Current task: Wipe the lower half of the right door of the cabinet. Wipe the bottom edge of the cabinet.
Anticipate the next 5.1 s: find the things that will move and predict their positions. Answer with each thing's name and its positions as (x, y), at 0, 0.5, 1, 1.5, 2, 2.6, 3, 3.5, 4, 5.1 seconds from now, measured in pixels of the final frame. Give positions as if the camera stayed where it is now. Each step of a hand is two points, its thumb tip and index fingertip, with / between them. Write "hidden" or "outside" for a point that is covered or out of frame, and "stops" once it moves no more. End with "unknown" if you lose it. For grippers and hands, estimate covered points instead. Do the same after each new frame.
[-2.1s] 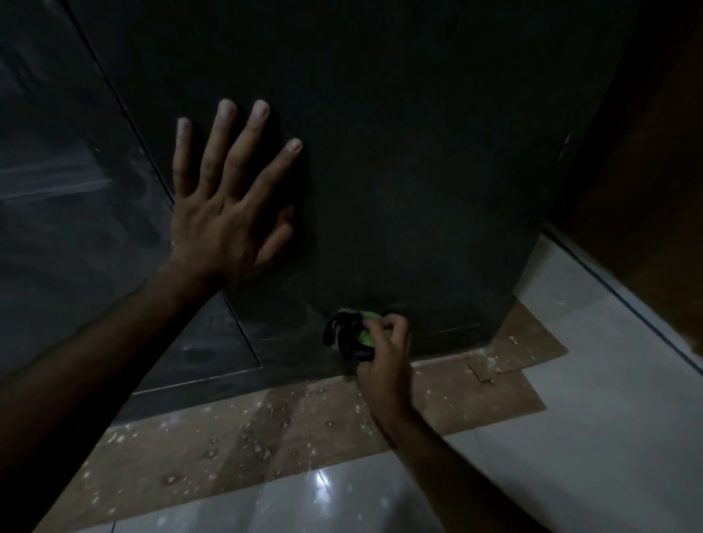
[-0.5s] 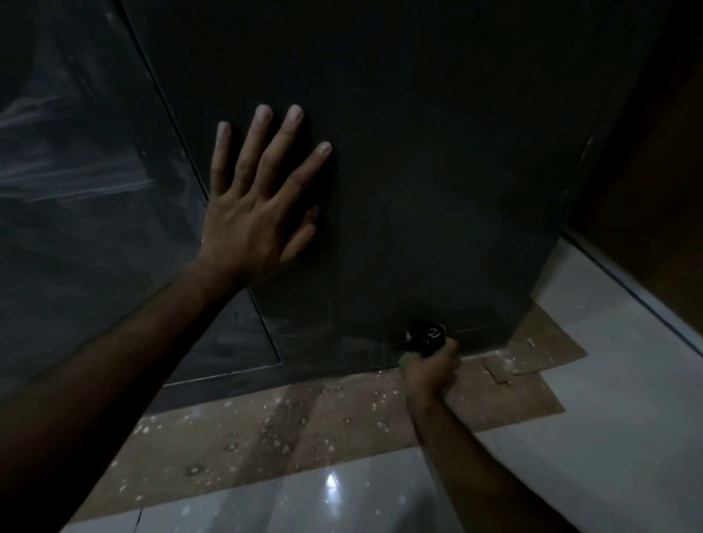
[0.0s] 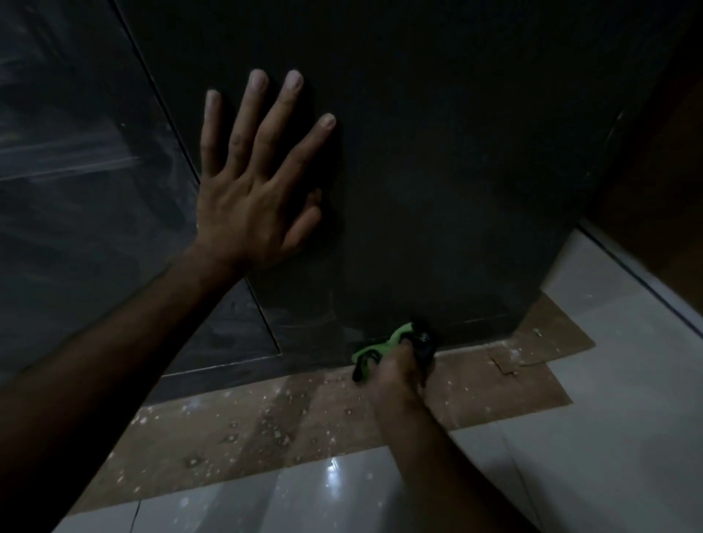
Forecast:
green and black cleaning cloth: (391, 339) (346, 345) (346, 349) (316, 331) (288, 310) (290, 338) (292, 329) (292, 342) (285, 370) (298, 335)
left hand: (322, 186)/(317, 107) (320, 184)/(312, 103) (318, 184)/(310, 106) (274, 206)/(260, 134) (196, 227)/(170, 159) (195, 229)/(169, 157) (268, 323)/(256, 337) (236, 323)/(295, 312) (249, 362)/(279, 348) (235, 329)/(290, 299)

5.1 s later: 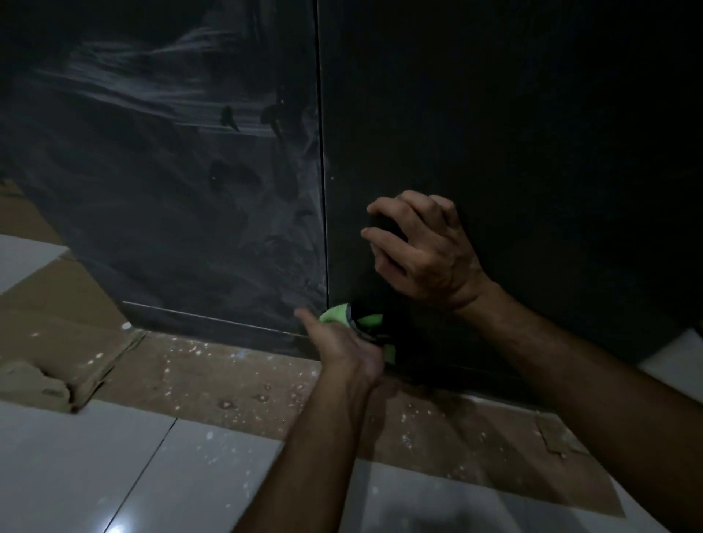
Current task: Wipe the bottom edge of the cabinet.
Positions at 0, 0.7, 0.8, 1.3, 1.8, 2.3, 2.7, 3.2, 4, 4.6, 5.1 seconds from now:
green and black cleaning cloth: (354, 329) (300, 282) (308, 248) (287, 185) (296, 185) (290, 137) (272, 1) outside (258, 133) outside outside
left hand: (302, 303)/(356, 294) (327, 280)/(297, 268) (356, 260)/(317, 231) (340, 224)/(319, 171) (333, 230)/(323, 178) (337, 188)/(323, 126) (329, 71)/outside outside (279, 189)/(295, 135) (75, 97)/(16, 39) outside
right hand: (377, 239)/(372, 226) (377, 220)/(355, 185) (386, 211)/(359, 177) (395, 208)/(362, 168) (392, 207)/(374, 153) (378, 164)/(372, 92) (367, 168)/(365, 102) (360, 167)/(368, 99) (335, 110)/(334, 33) (321, 120)/(309, 65) (316, 123)/(305, 66)

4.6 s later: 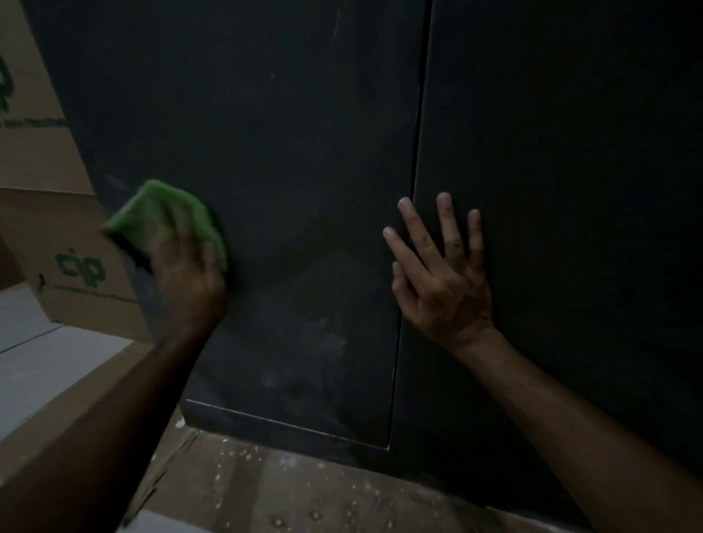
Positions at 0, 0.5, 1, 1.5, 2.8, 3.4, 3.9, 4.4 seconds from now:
green and black cleaning cloth: (165, 225) (123, 215) (141, 221) (143, 262) (297, 305) (296, 349) (348, 420) (356, 447)
left hand: (213, 240)/(183, 205) (161, 219)/(132, 191) (178, 236)/(149, 206) (176, 267)/(145, 246) (326, 328)/(314, 289) (341, 366)/(313, 333) (391, 456)/(367, 411) (393, 476)/(354, 430)

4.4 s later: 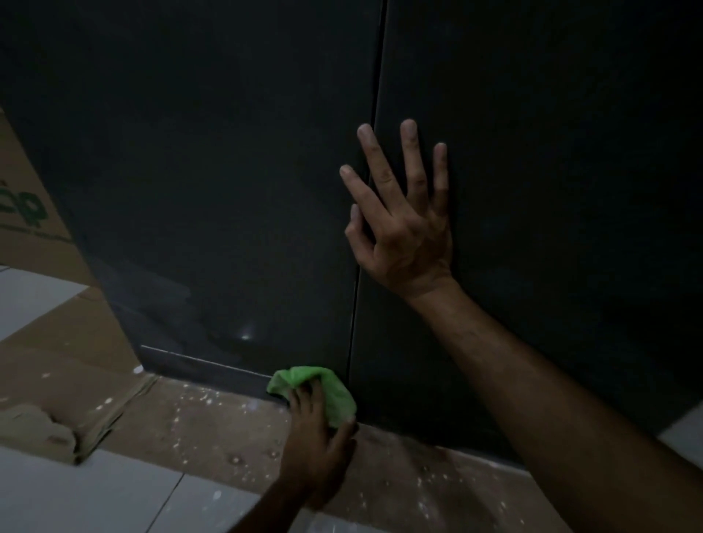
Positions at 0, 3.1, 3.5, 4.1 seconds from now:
green and black cleaning cloth: (314, 393) hidden hidden (164, 308)

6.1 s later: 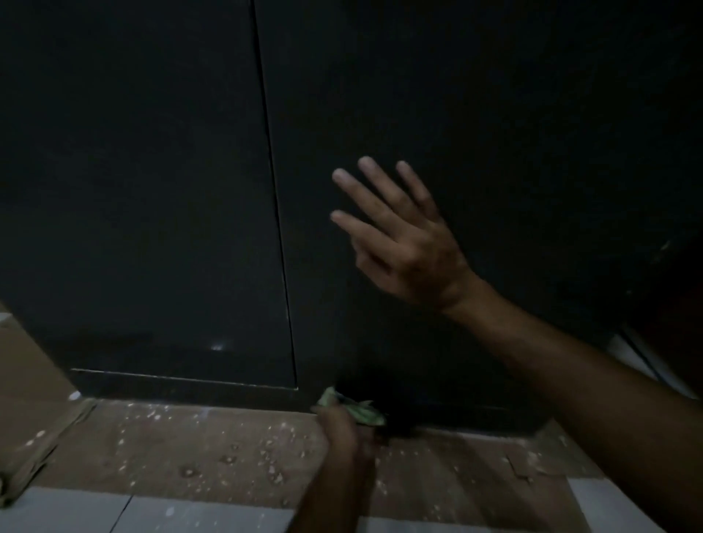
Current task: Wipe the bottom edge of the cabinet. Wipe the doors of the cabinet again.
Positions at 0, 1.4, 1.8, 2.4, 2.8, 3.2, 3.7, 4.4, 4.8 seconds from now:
green and black cleaning cloth: hidden hidden hidden (428, 395) (255, 226) (180, 116) outside outside outside
right hand: (367, 228)/(350, 202) (519, 252)/(497, 231) (514, 254)/(493, 230) (512, 260)/(490, 229) (480, 202)/(482, 146) (450, 85)/(454, 4) outside outside outside

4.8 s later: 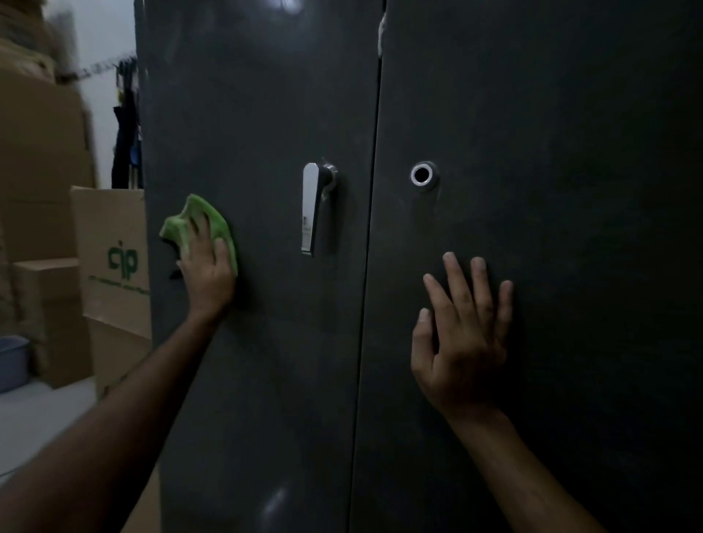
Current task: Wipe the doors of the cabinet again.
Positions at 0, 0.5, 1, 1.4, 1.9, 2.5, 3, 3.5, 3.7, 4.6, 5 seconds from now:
green and black cleaning cloth: (199, 233) (175, 211) (159, 168) (236, 256) (409, 233) (513, 192) (544, 246) (683, 290) outside (356, 239) outside
left hand: (219, 238)/(196, 216) (204, 222)/(181, 199) (186, 174)/(169, 156) (257, 283)/(255, 251) (429, 287)/(428, 229) (346, 186)/(332, 140) (342, 180)/(335, 147) (329, 197)/(334, 162) (333, 187)/(336, 164) (320, 172)/(322, 152) (343, 142)/(340, 111)
right hand: (430, 307)/(435, 273) (423, 308)/(431, 271) (422, 308)/(431, 270) (423, 308)/(431, 270) (429, 302)/(448, 265) (477, 236)/(529, 191) (516, 278)/(546, 233) (632, 323)/(686, 262) outside (365, 282)/(358, 245) outside

